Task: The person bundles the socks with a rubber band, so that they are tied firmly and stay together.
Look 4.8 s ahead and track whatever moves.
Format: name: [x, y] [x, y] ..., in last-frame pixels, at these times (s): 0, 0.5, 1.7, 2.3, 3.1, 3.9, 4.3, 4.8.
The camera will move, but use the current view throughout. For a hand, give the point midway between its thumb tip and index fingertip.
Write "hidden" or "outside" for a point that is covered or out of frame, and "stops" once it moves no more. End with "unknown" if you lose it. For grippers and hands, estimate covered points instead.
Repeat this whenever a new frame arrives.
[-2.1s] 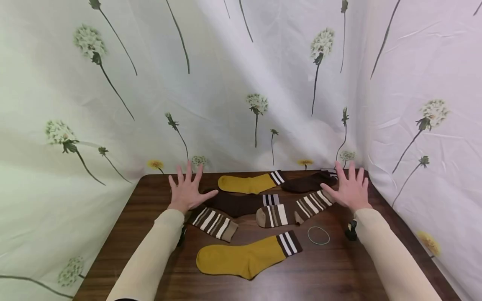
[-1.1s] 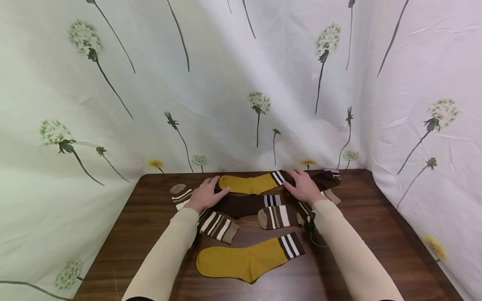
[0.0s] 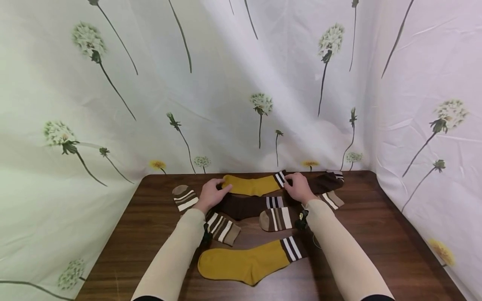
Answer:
mustard yellow sock with striped cuff: [254, 186] [254, 186] [254, 191] [253, 201] [253, 221] [251, 248] [251, 259] [252, 262]
left hand: [218, 183] [216, 180] [214, 188] [210, 195] [207, 212] [201, 242] [200, 252] [203, 258]
right hand: [275, 180] [276, 176] [283, 180] [286, 187] [288, 204] [288, 228] [287, 240] [288, 245]

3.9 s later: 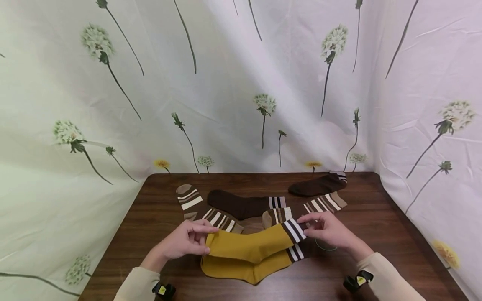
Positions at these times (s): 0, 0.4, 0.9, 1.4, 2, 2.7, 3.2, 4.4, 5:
mustard yellow sock with striped cuff: [254, 247] [254, 258] [255, 261] [255, 262] [255, 255] [255, 244] [256, 239] [258, 230] [262, 229]
mustard yellow sock with striped cuff: [254, 270] [254, 270] [254, 270] [253, 282] [252, 275] [253, 261] [254, 256] [258, 244] [259, 244]
left hand: [204, 240] [203, 251] [207, 256] [208, 261] [207, 247] [209, 237] [209, 237] [213, 231] [223, 219]
right hand: [291, 228] [289, 239] [290, 245] [290, 248] [290, 245] [290, 235] [288, 227] [287, 213] [297, 208]

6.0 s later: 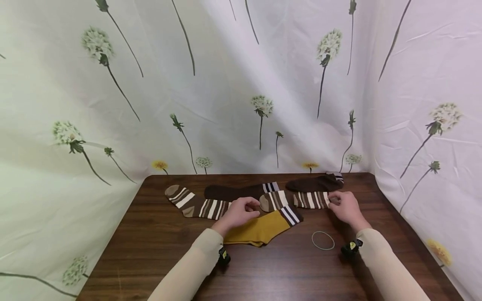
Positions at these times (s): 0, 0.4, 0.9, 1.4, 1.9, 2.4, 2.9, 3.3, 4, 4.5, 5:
brown and white striped sock: [293, 200] [293, 200] [292, 199] [290, 199] [289, 199] [291, 200] [291, 199] [292, 197] [273, 192] [252, 202] [251, 210]
left hand: [250, 209] [255, 207] [257, 203] [256, 203] [255, 203] [257, 203] [256, 203] [256, 197] [228, 192] [207, 201] [201, 209]
right hand: [319, 201] [320, 200] [320, 202] [319, 201] [320, 202] [320, 202] [320, 202] [320, 195] [307, 183] [288, 194] [288, 201]

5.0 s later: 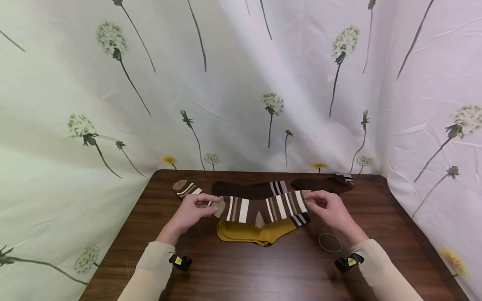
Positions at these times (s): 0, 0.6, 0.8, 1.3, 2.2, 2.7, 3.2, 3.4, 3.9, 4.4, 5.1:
brown and white striped sock: [261, 210] [263, 220] [263, 222] [265, 223] [263, 227] stops
left hand: [208, 206] [210, 213] [210, 215] [213, 219] stops
right hand: [296, 201] [298, 205] [298, 206] [301, 205] [295, 211] [294, 211] [295, 212] [295, 213] [294, 214] [294, 214] [296, 210]

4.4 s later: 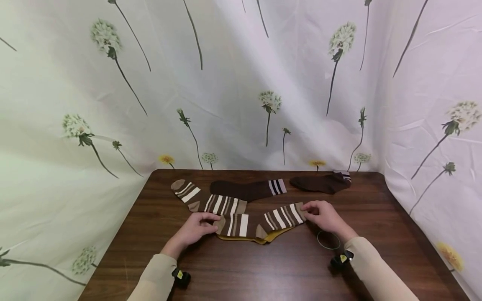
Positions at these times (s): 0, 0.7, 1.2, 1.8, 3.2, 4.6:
left hand: [210, 223] [208, 220] [196, 211] [179, 198] [171, 191] [171, 188]
right hand: [293, 212] [294, 208] [287, 198] [259, 203] [230, 209] [234, 197]

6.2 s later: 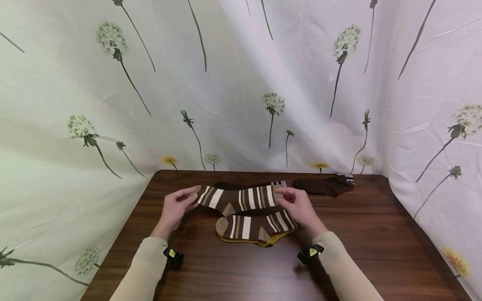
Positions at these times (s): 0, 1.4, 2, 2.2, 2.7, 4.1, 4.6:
brown and white striped sock: [231, 200] [258, 212] [265, 221] [265, 223] stops
left hand: [188, 192] [207, 210] [216, 218] [215, 219] stops
right hand: [266, 195] [296, 197] [303, 201] [301, 205] [299, 208] [296, 213] [297, 213]

